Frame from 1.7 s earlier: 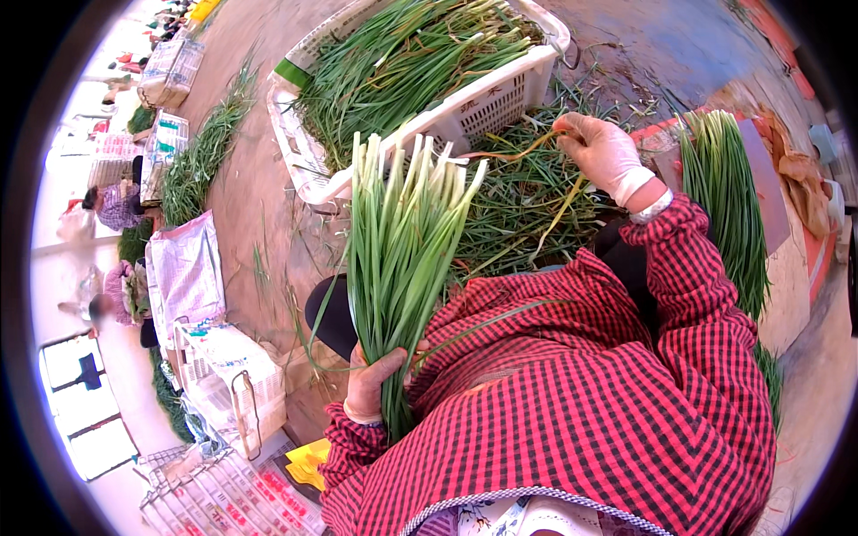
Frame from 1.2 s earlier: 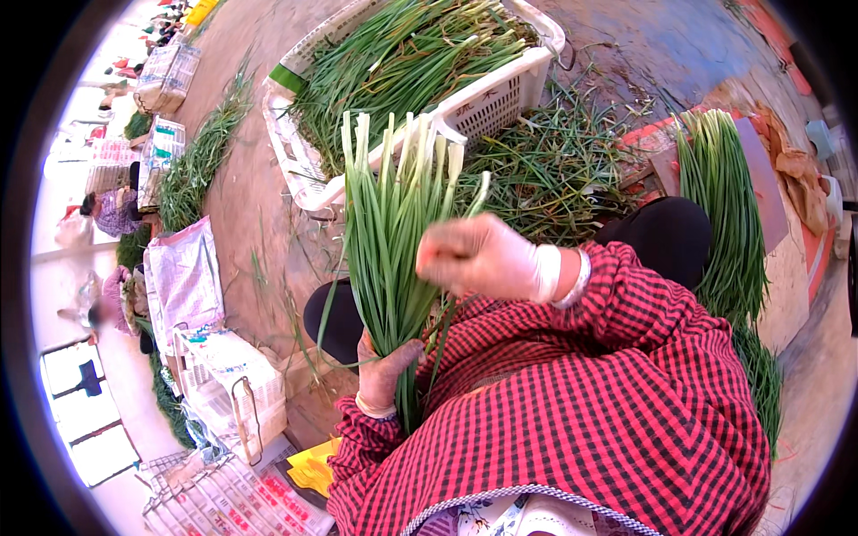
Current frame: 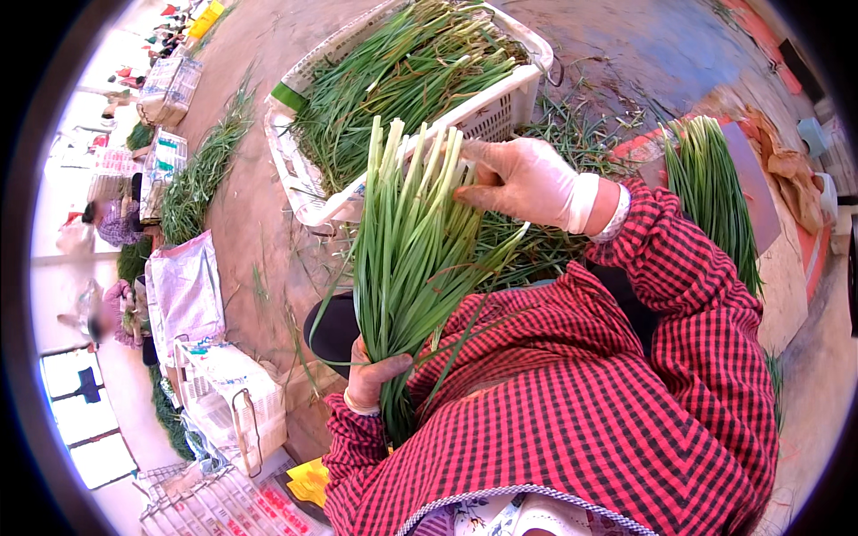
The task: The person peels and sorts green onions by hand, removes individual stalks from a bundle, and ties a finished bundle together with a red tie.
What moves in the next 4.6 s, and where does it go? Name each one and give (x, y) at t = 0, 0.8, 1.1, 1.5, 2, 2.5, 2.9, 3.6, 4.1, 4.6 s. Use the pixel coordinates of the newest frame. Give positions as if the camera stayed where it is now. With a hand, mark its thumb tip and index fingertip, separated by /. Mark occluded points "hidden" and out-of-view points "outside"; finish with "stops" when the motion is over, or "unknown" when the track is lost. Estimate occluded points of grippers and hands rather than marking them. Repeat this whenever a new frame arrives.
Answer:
bunch of green onions: (409, 255) (409, 259) (407, 262) (417, 258) (411, 249) (376, 230) (385, 201) (463, 254) (473, 274) (490, 273)
left hand: (408, 361)/(407, 324) (402, 368)/(403, 332) (393, 378)/(394, 340) (401, 377)/(404, 341) (410, 354)/(409, 320) (404, 316)/(396, 275) (438, 299)/(415, 250) (365, 179)/(378, 142) (410, 205)/(434, 159) (427, 204)/(441, 169)
right hand: (465, 200)/(447, 162) (485, 180)/(473, 170) (594, 106)/(601, 98) (485, 182)/(484, 185) (463, 208)/(453, 191) (461, 330)/(465, 322) (487, 186)/(464, 179) (464, 272)/(437, 243) (465, 208)/(452, 218) (462, 200)/(468, 201)

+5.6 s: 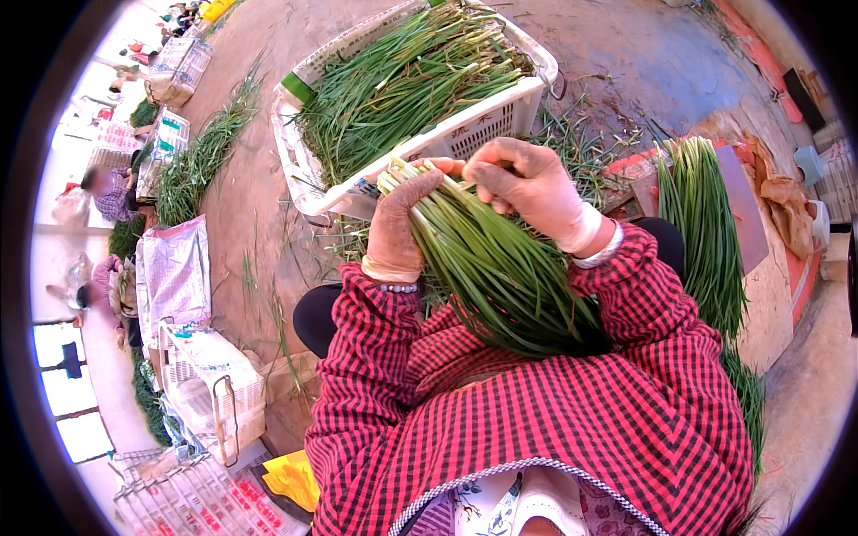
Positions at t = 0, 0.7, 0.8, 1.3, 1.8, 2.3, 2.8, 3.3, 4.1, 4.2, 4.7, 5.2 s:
bunch of green onions: (493, 265) (493, 267) (488, 267) (479, 227) (399, 202) (356, 194) (370, 185) (373, 234) (325, 248) (298, 197) (347, 174) (311, 165)
left hand: (436, 175)/(452, 165) (437, 177)/(448, 160) (433, 180)/(445, 160) (396, 125)/(414, 113) (332, 124)/(340, 115) (254, 137)/(272, 129) (237, 159)/(256, 143) (210, 217)/(229, 200) (189, 283)/(183, 271) (216, 281)/(197, 277) (242, 263)/(252, 246) (234, 269)/(237, 260)
right hand: (478, 168)/(472, 175) (465, 200)/(469, 199) (459, 198)/(466, 193) (429, 193)/(410, 131) (498, 186)/(473, 167) (442, 200)/(422, 185) (519, 219)/(524, 211) (508, 186)/(505, 175) (502, 267)/(505, 253) (535, 249)/(539, 237) (441, 245)/(442, 225) (534, 228)/(533, 223)

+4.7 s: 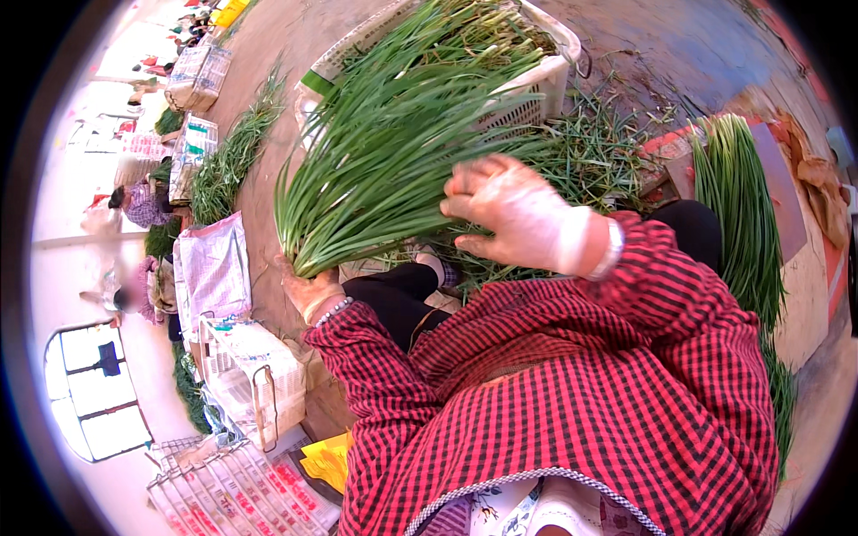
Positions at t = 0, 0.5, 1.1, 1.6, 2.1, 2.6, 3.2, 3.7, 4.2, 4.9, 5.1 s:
bunch of green onions: (375, 167) (339, 160) (347, 153) (327, 173) (577, 69) (790, 173) (712, 195) stops
left hand: (276, 261)/(285, 244) (268, 268)/(271, 258) (260, 256)/(259, 248) (207, 226)/(218, 197) outside (713, 168)/(699, 148) (700, 170)/(703, 157) (734, 152)/(720, 143) (691, 90)/(690, 89) (729, 164)/(728, 158) (718, 197)/(711, 201)
right hand: (470, 238)/(470, 217) (567, 215)/(566, 209) (484, 177)/(482, 185) (510, 163)/(497, 111) (505, 106)/outside (779, 177)/(793, 157) (712, 182)/(749, 166) (704, 188)/(746, 163) (709, 184)/(748, 163) stops

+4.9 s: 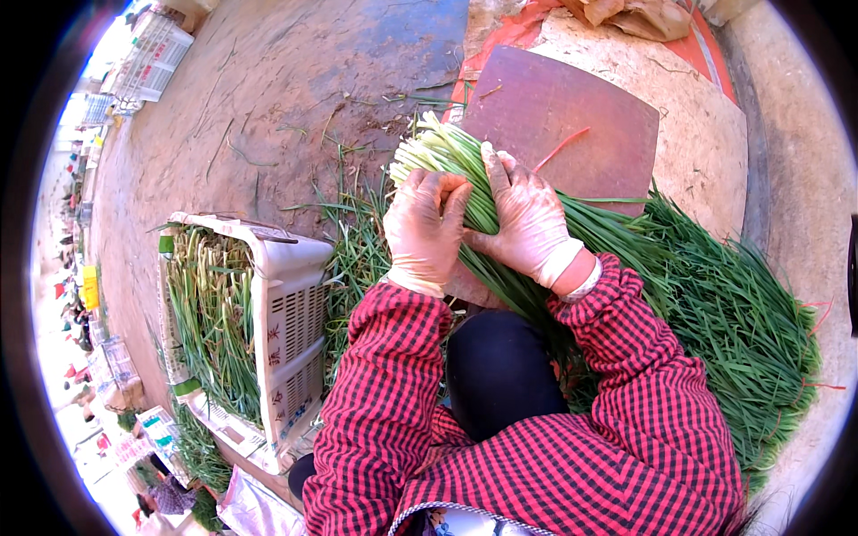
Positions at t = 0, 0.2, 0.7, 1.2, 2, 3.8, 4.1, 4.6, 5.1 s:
bunch of green onions: (485, 221) (487, 222) (509, 222) (509, 222) (509, 222) (522, 262) (519, 266) (512, 278) (520, 272)
red tie: (559, 149) (559, 149) (556, 151) (541, 143) (524, 148) (459, 263) (456, 259) (456, 254) (463, 256)
left hand: (468, 193)/(462, 186) (477, 267)/(475, 271) (458, 270)/(447, 254) (451, 265)/(452, 253) (459, 265)/(471, 260) (456, 253)/(465, 252) (457, 250)/(464, 251) (456, 240)/(462, 246) (459, 241)/(463, 246)
right hand: (469, 230)/(494, 146) (467, 229)/(495, 144) (562, 142)/(573, 154) (535, 144)/(542, 143) (528, 151)/(519, 156) (462, 232)/(448, 229) (463, 237)/(456, 233) (472, 239)/(454, 217) (469, 239)/(463, 228)

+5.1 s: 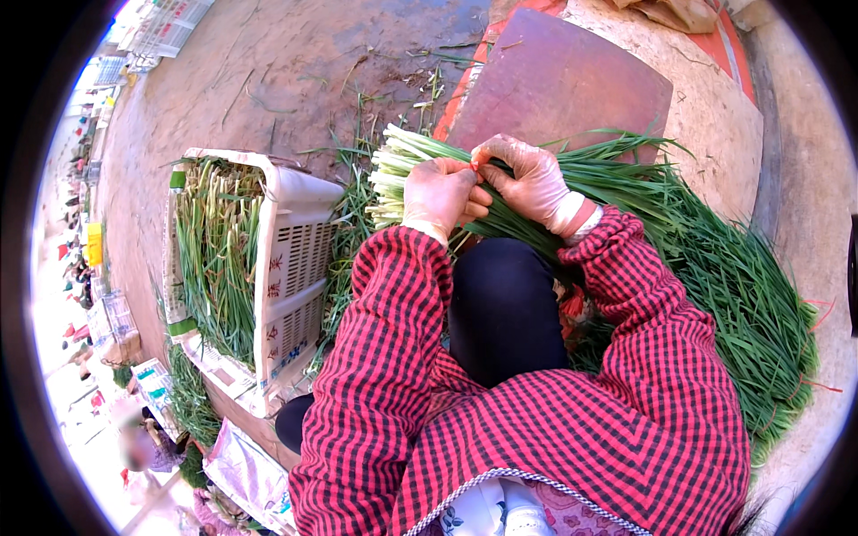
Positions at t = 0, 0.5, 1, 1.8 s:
bunch of green onions: (530, 208) (527, 204) (527, 208) (531, 156)
red tie: (476, 170) (468, 164) (477, 165) (493, 156)
left hand: (472, 170)/(475, 177) (468, 171)/(475, 176) (474, 168)/(477, 174) (413, 140)/(415, 117)
right hand: (482, 168)/(477, 157) (481, 166)/(471, 158) (487, 169)/(477, 131) (509, 127)/(510, 131)

